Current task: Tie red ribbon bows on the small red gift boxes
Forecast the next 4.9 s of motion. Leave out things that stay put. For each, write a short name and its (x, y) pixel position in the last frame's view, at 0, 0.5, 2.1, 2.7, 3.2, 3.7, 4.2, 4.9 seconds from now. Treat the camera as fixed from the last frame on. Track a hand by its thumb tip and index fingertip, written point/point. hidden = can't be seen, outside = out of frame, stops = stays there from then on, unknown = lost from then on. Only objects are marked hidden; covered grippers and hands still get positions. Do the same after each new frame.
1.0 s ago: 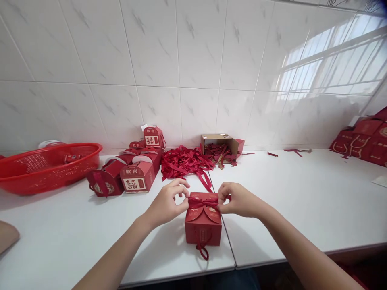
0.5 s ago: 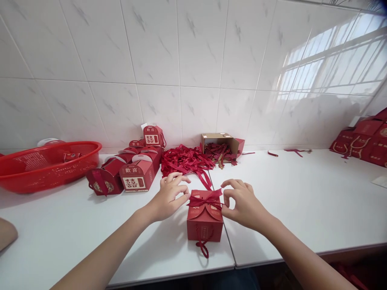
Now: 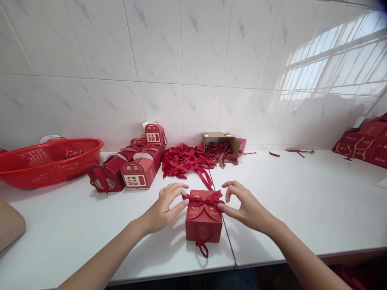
red gift box with cord handle: (204, 218) (240, 191) (283, 175) stops
red satin ribbon: (204, 201) (248, 179) (288, 167) stops
red gift box with cream label: (138, 172) (138, 172) (182, 195) (182, 197) (180, 197) (181, 198) (181, 199) (185, 205)
red satin ribbon: hidden hidden hidden (213, 211) (211, 211) (212, 210) (210, 215) (216, 227)
left hand: (187, 203)/(188, 202) (147, 176)/(127, 164) (177, 196)/(180, 171) (192, 196)/(194, 183) (192, 197)/(195, 184) (193, 200)/(197, 187) (194, 202)/(200, 191) (197, 213)/(205, 205)
right hand: (223, 208)/(224, 204) (239, 193)/(256, 172) unknown

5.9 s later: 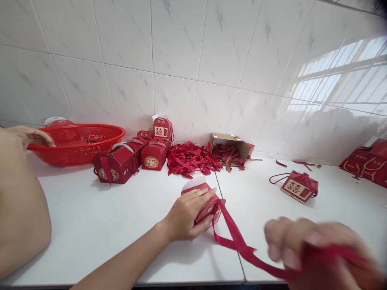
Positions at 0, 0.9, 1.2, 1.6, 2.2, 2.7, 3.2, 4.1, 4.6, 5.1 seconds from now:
red gift box with cream label: (201, 207) (200, 214) (205, 218) (205, 219) (206, 216) (215, 221) (220, 223) (220, 229) stops
red satin ribbon: hidden (222, 218) (224, 219) (222, 218) (220, 210) (225, 206) (238, 204) (216, 201) (217, 197) (228, 202)
left hand: (209, 217)/(218, 194) (189, 184)/(189, 178) (192, 189)/(191, 181) (194, 180)/(190, 191) (188, 174)/(190, 177) (204, 187)/(202, 198) (206, 193)/(189, 202) (188, 215)/(183, 231) (167, 174)/(173, 168) (216, 135)/(211, 138)

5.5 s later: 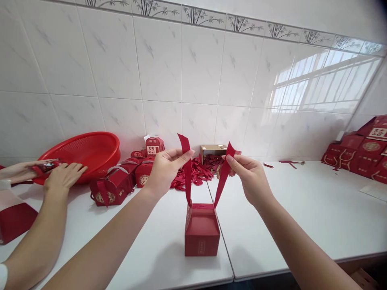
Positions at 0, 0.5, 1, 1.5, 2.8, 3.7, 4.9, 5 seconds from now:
red satin ribbon: (203, 207) (202, 207) (202, 207) (205, 207) (201, 213) (204, 225) (202, 217) (201, 218)
left hand: (194, 153)/(194, 153) (189, 149)/(194, 153) (209, 159)/(207, 176) (210, 179)/(207, 191) (182, 211)/(179, 211) (194, 224)/(195, 234) (190, 212)/(191, 219) (191, 211)/(191, 221)
right hand: (227, 157)/(223, 161) (230, 152)/(223, 156) (214, 162)/(210, 163) (215, 166)/(213, 180) (227, 205)/(221, 201) (225, 210)/(229, 224) (222, 222)/(225, 226) (222, 222)/(224, 226)

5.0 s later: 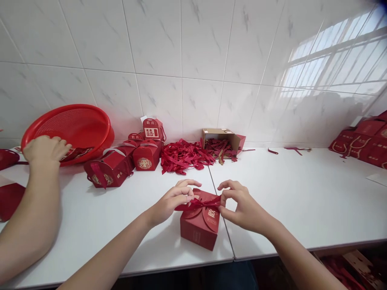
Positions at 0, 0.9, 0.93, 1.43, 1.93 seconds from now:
red gift box with cream label: (200, 219) (211, 220) (217, 215) (282, 163) (282, 163)
red satin ribbon: (201, 204) (213, 201) (219, 197) (284, 154) (284, 154)
left hand: (190, 196)/(190, 207) (185, 199)/(184, 192) (183, 197)/(182, 187) (174, 182)/(172, 176) (175, 180)/(175, 177)
right hand: (223, 208)/(226, 212) (221, 227)/(229, 187) (225, 220)/(235, 184) (246, 214)/(252, 201) (246, 214)/(252, 201)

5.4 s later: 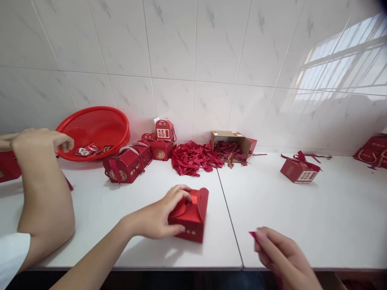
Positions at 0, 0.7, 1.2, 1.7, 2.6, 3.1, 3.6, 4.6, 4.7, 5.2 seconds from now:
shiny red gift box: (189, 215) (207, 240) (202, 236) (202, 235) (200, 243) (206, 239) (209, 234) stops
red satin ribbon: (261, 243) (222, 217) (228, 238) (235, 255) (187, 207) (210, 220) (227, 216) (213, 215) (213, 215) (213, 211)
left hand: (180, 229)/(193, 205) (210, 223)/(220, 224) (201, 197)/(205, 201) (184, 206)/(182, 203) (183, 203)/(185, 200) (161, 203)/(159, 206) (194, 207)/(187, 223) unknown
right hand: (258, 236)/(258, 254) (218, 215)/(227, 238) (218, 201)/(214, 209) (237, 201)/(231, 210) (197, 205)/(191, 215) (245, 229)/(244, 219) (229, 222)/(238, 233) (239, 235)/(234, 257) (247, 227)/(234, 238) (274, 202)/(271, 197)

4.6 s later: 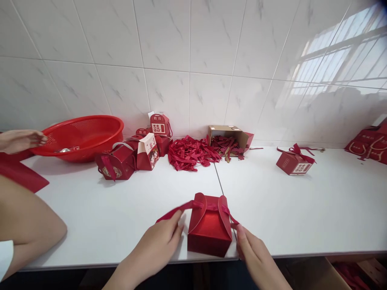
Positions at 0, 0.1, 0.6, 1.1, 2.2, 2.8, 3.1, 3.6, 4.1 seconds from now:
shiny red gift box: (209, 226) (209, 226) (209, 226) (209, 226) (209, 226) (209, 226) (209, 226) (215, 221) (213, 234)
red satin ribbon: (210, 208) (211, 208) (211, 204) (212, 206) (227, 207) (219, 179) (212, 209) (213, 205) (214, 217)
right hand: (236, 226)/(232, 247) (245, 218)/(232, 229) (271, 193)/(268, 188) (257, 150)/(251, 146) (236, 156)/(230, 169) (270, 182)/(260, 175) (275, 212)/(273, 212) (227, 201)/(228, 190) (240, 205)/(245, 221)

